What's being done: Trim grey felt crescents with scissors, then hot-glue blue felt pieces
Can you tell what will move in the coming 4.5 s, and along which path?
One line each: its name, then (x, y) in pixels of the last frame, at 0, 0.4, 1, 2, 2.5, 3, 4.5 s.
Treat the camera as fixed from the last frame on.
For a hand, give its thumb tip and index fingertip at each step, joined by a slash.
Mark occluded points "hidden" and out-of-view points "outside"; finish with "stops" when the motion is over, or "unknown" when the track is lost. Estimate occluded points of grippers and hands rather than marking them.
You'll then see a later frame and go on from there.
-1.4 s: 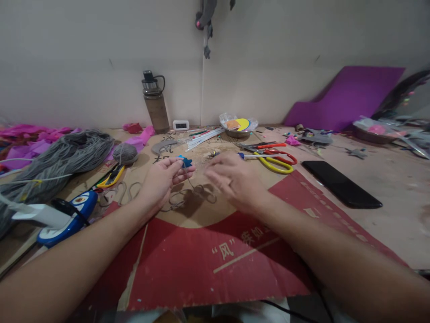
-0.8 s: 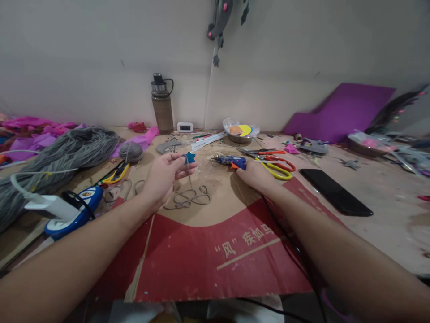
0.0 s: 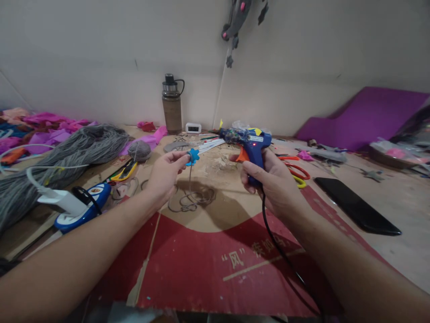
blue hot glue gun: (250, 145) (237, 152) (237, 156) stops
right hand: (243, 162)/(245, 154) (234, 171)/(237, 154) (231, 174)/(234, 153) (232, 174)/(235, 159) stops

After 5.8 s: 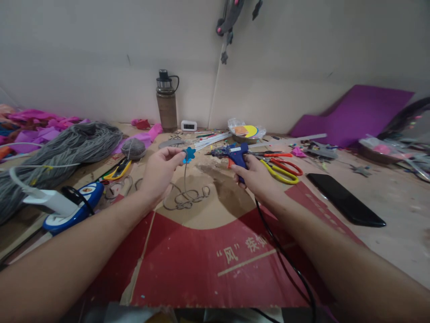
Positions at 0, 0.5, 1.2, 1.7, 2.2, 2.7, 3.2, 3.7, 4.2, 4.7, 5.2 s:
blue felt star with grey yarn: (190, 153) (197, 155) (211, 168) (210, 171) (209, 172) (213, 166) (210, 171) (207, 167) (202, 161) (203, 163) (195, 155)
blue hot glue gun: (235, 155) (236, 164) (236, 164) (236, 164) (236, 164) (236, 164) (236, 164) (236, 164) (236, 164) (236, 164) (232, 166)
left hand: (188, 154)/(185, 154) (195, 157)/(190, 157) (208, 172)/(206, 176) (208, 170)/(204, 176) (210, 169)/(202, 178) (213, 173)/(208, 173) (209, 170)/(204, 174) (208, 169)/(200, 172) (202, 162)/(195, 166) (201, 162)/(196, 164) (191, 155)/(186, 158)
right hand: (230, 163)/(234, 163) (219, 165)/(226, 164) (212, 173)/(216, 174) (214, 175)/(214, 176) (209, 177)/(211, 176) (212, 172)/(218, 176) (213, 177)/(214, 176) (214, 173)/(219, 173) (207, 181)/(209, 185) (222, 168)/(222, 168) (236, 177)/(238, 179)

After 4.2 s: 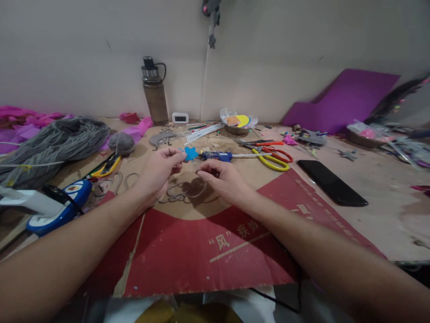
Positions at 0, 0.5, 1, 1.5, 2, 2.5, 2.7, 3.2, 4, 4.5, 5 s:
blue felt star with grey yarn: (191, 153) (192, 155) (184, 147) (171, 140) (174, 141) (174, 141) (175, 141) (174, 140) (174, 141) (182, 145) (184, 148)
blue hot glue gun: (221, 156) (221, 156) (223, 157) (222, 137) (215, 146) (214, 146) (215, 147) (216, 146) (221, 149) (231, 158) (231, 158)
left hand: (190, 154)/(184, 158) (190, 154)/(186, 156) (180, 148)/(175, 150) (168, 142)/(165, 147) (171, 143)/(168, 147) (171, 143)/(169, 147) (171, 142)/(168, 146) (171, 142)/(168, 146) (171, 143)/(166, 147) (178, 147)/(174, 151) (182, 149)/(176, 153)
right hand: (197, 173)/(199, 177) (212, 159)/(213, 159) (227, 168)/(229, 170) (219, 156)/(221, 145) (213, 164)/(212, 150) (212, 166)/(210, 152) (213, 165)/(211, 151) (213, 165)/(211, 152) (218, 159)/(223, 157) (187, 163)/(202, 152) (191, 155)/(192, 156)

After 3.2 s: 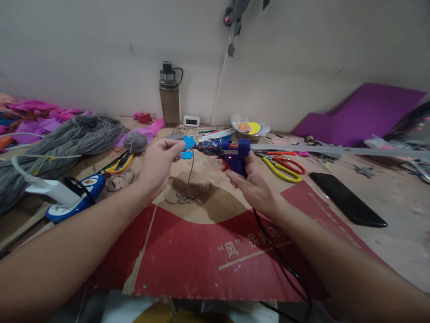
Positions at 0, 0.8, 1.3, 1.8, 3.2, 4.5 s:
blue felt star with grey yarn: (189, 142) (189, 143) (197, 147) (199, 151) (201, 166) (200, 173)
blue hot glue gun: (232, 151) (235, 154) (245, 164) stops
left hand: (186, 143)/(182, 147) (186, 145)/(181, 148) (192, 149)/(188, 153) (197, 151)/(190, 155) (205, 167)/(204, 167) (203, 171)/(201, 170)
right hand: (226, 169)/(225, 156) (229, 163)/(235, 162) (201, 165)/(216, 156) (205, 158)/(206, 159) (206, 164)/(208, 169) (205, 165)/(208, 172)

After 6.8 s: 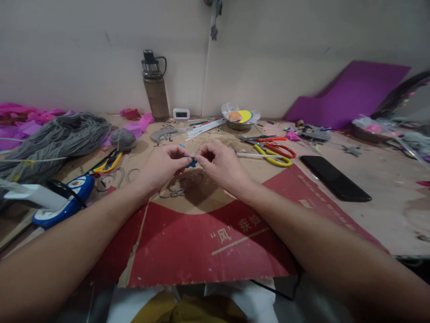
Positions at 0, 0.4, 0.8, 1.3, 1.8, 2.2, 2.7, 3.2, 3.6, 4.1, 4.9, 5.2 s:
blue felt star with grey yarn: (192, 162) (192, 160) (190, 156) (188, 153) (191, 151) (191, 150) (190, 151) (190, 152) (187, 150) (186, 149) (190, 150) (190, 153)
left hand: (193, 160)/(191, 161) (194, 159)/(191, 158) (193, 155)/(190, 156) (193, 151)/(188, 152) (192, 151)/(185, 153) (191, 151)/(184, 152) (191, 151)/(184, 149) (192, 151)/(187, 149) (191, 148)/(185, 149) (189, 147)/(184, 148) (193, 146)/(190, 146) (193, 148)/(189, 150)
right hand: (196, 157)/(199, 161) (196, 157)/(198, 161) (197, 156)/(195, 149) (197, 156)/(195, 150) (191, 156)/(199, 149) (189, 153)/(195, 149) (192, 147)/(201, 151) (195, 152)/(202, 149) (196, 154)/(194, 152) (195, 155)/(189, 153) (197, 153)/(193, 153) (197, 152)/(200, 153)

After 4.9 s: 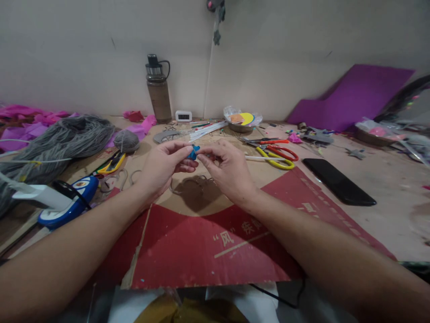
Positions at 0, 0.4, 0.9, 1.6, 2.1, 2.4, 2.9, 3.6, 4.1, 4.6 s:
blue felt star with grey yarn: (193, 153) (193, 155) (198, 161) (198, 161) (198, 167) (201, 165) (197, 167) (197, 166) (188, 153) (187, 151)
left hand: (196, 148)/(193, 148) (196, 150)/(192, 152) (200, 156)/(198, 162) (200, 157)/(199, 160) (200, 162)/(199, 166) (200, 162)/(199, 165) (200, 161)/(197, 166) (199, 161)/(197, 165) (190, 151)/(187, 151) (187, 148)/(183, 149)
right hand: (201, 155)/(197, 155) (200, 154)/(203, 156) (200, 153)/(202, 155) (203, 152)/(203, 155) (199, 155)/(201, 158) (201, 153)/(202, 158) (199, 155)/(201, 160) (199, 154)/(202, 159) (196, 160)/(193, 165) (215, 147)/(216, 155)

